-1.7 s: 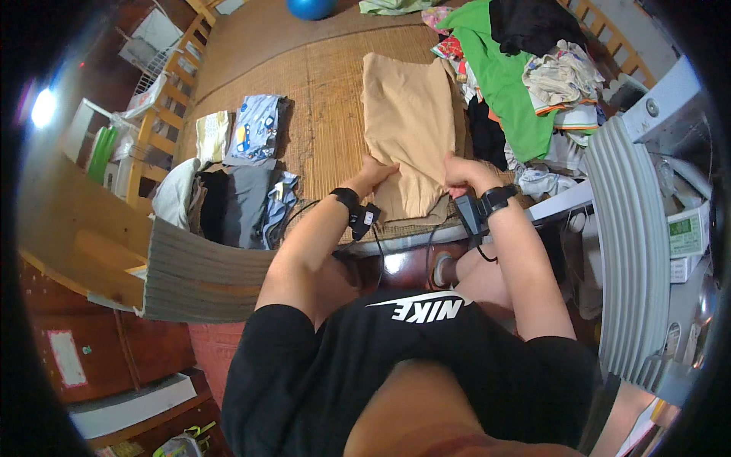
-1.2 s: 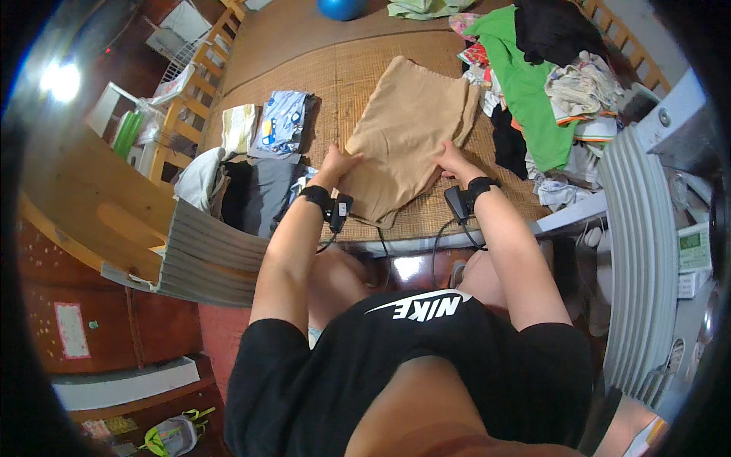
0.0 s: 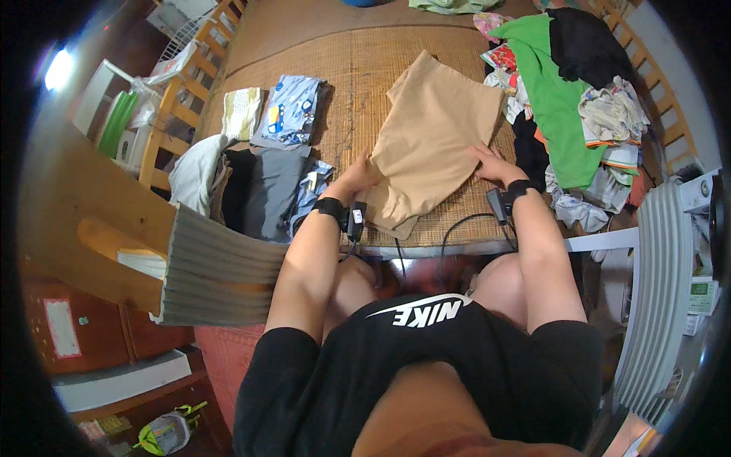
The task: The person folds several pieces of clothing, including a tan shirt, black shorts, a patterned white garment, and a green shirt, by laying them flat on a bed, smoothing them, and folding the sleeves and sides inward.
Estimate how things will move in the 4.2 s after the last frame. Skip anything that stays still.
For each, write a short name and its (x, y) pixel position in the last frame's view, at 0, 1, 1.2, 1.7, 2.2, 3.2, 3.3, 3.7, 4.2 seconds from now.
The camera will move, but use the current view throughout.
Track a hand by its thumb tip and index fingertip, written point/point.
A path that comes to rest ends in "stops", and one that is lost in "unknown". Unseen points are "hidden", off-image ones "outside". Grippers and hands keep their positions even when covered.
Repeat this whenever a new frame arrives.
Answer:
tan shorts: (432, 139) (428, 128) (433, 126) (423, 154) (430, 122) (434, 156) (442, 156) (435, 157) (437, 137)
left hand: (378, 178)/(366, 150) (370, 139)/(374, 126) (377, 137)/(381, 124) (348, 178)/(360, 179) (396, 138)/(379, 127) (402, 163)/(393, 165) (433, 172)/(427, 154) (399, 205)/(405, 160) (400, 153)/(402, 147)
right hand: (475, 181)/(469, 148) (409, 202)/(417, 163) (428, 175)/(430, 152) (435, 200)/(430, 201) (464, 138)/(454, 144) (477, 160)/(490, 149) (471, 162)/(473, 136) (488, 207)/(476, 163) (493, 147)/(492, 144)

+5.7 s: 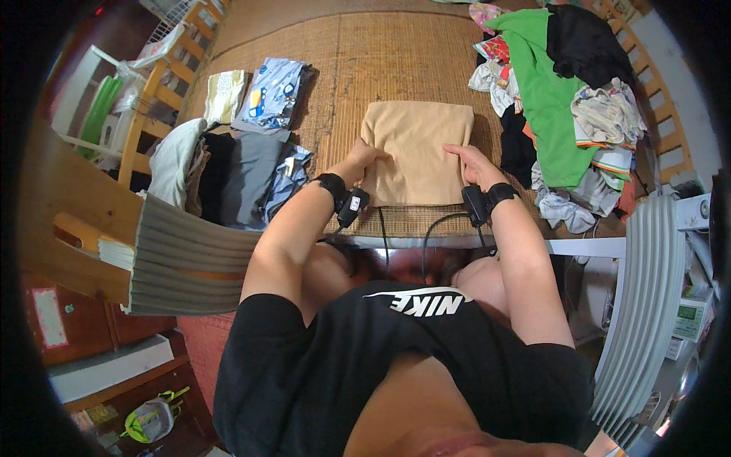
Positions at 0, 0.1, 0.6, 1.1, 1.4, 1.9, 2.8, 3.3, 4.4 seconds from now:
tan shorts: (417, 152) (413, 145) (424, 102) (343, 55) (133, 117) (167, 160) stops
black shorts with logo: (586, 46) (586, 46) (586, 46) (586, 46) (586, 46) (586, 46) (594, 41) outside (345, 161)
left hand: (388, 165)/(375, 142) (387, 144)/(383, 125) (351, 80)/(410, 87) (319, 45)/(316, 43) (161, 101)/(176, 88) (189, 138)/(204, 131) (315, 114)/(318, 116) (323, 116)/(325, 120) (367, 101)/(394, 80)
right hand: (444, 149)/(440, 149) (441, 141)/(436, 142) (449, 95)/(448, 91) (427, 102)/(429, 98) (438, 113)/(443, 106) (449, 119)/(454, 111) (587, 61)/(607, 82) outside (444, 68)/(398, 61)

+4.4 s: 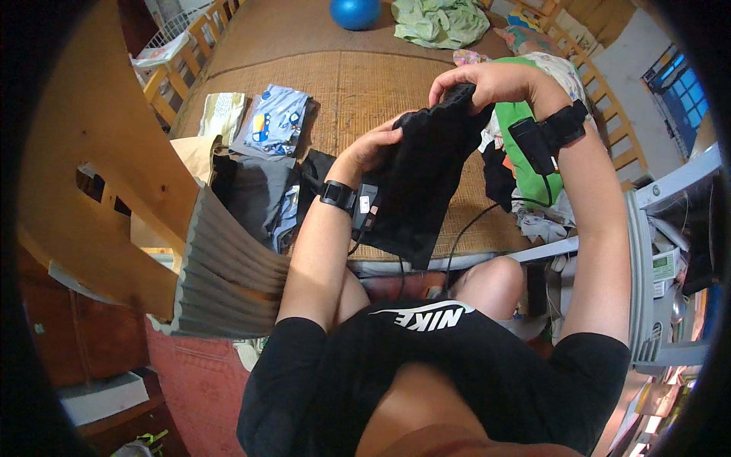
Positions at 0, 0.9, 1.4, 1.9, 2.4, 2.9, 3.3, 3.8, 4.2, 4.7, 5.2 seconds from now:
black shorts with logo: (417, 177) (415, 154) (440, 133) (442, 129) (467, 128) (425, 56) (428, 123) (403, 174) (400, 168) (412, 164) (442, 172)
left hand: (408, 132)/(423, 118) (362, 55)/(367, 32) outside outside outside outside (364, 148)/(373, 150) (364, 222)/(372, 222) (309, 145)/(297, 146) (339, 98)/(342, 103) (445, 127)/(438, 124)
right hand: (476, 112)/(440, 103) (510, 95)/(502, 79) (534, 28)/(526, 31) (543, 33)/(528, 32) (562, 31)/(543, 22) outside (483, 168)/(468, 158) (455, 232)/(445, 229) (350, 222)/(357, 209) (368, 213)/(368, 199) (446, 215)/(450, 206)

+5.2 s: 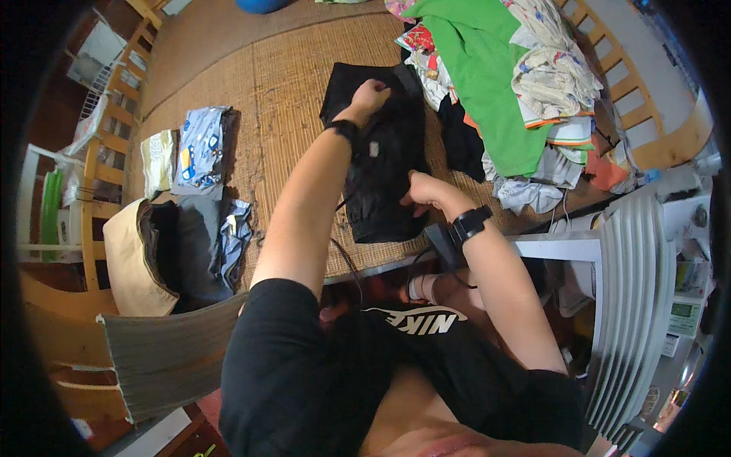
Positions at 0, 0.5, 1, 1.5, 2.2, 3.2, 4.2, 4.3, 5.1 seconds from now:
black shorts with logo: (383, 154) (377, 148) (358, 167) (357, 167) (354, 167) (352, 168) (356, 169) (358, 169) (367, 148)
left hand: (386, 91)/(379, 89) (373, 185)/(346, 170) (316, 209)/(292, 185) (316, 216)/(317, 190) (313, 223)/(316, 194) (315, 219)/(316, 194) (301, 221)/(316, 197) (301, 222)/(319, 196) (322, 127)/(323, 129)
right hand: (401, 203)/(406, 188) (410, 171)/(429, 170) (390, 180)/(388, 157) (411, 120)/(410, 109) (413, 110)/(413, 101) (417, 106)/(416, 104) (389, 237)/(363, 211) (381, 244)/(355, 216) (401, 146)/(390, 147)

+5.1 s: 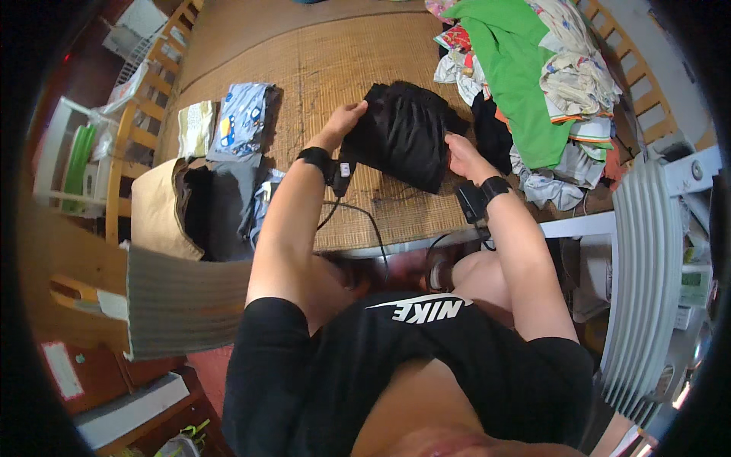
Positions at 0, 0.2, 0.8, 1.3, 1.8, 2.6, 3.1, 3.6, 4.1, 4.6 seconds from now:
black shorts with logo: (402, 134) (408, 134) (408, 132) (409, 147) (398, 137) (370, 112) (334, 88) (135, 111) (131, 218) (131, 202)
left hand: (362, 109)/(361, 113) (378, 135)/(362, 128) (364, 143)/(348, 125) (394, 161)/(384, 150) (372, 137)/(375, 127) (330, 105)/(360, 105) (318, 78)/(326, 74) (148, 110)/(149, 120) (154, 213)/(162, 206) (258, 129)/(262, 128)
right hand: (434, 134)/(423, 135) (436, 136)/(433, 140) (420, 163)/(439, 134) (447, 154)/(458, 144) (426, 144)/(428, 141) (384, 96)/(384, 92) (405, 92)/(393, 93) (413, 151)/(421, 124) unknown

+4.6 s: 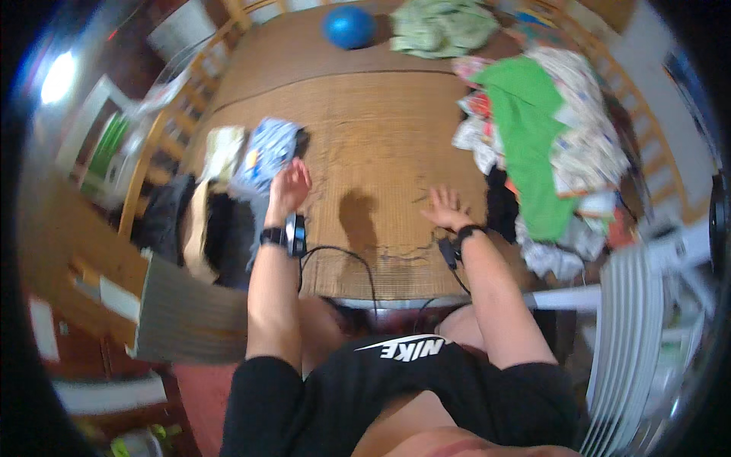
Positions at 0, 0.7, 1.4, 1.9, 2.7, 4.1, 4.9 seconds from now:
white patterned pants: (586, 143) (594, 137) (400, 121) (374, 169) (391, 167) (373, 165) (394, 185)
left hand: (287, 162)/(291, 162) (328, 172)/(329, 178) (361, 163)/(383, 165) (360, 167)/(365, 165) (352, 161)/(347, 160) (298, 46)/(319, 37) (331, 117)/(328, 101)
right hand: (427, 215)/(436, 188) (609, 158)/(620, 164) (387, 169)/(381, 163) (406, 198)/(408, 180) (456, 159)/(458, 159) (515, 18)/(502, 17) (512, 57)/(512, 59)

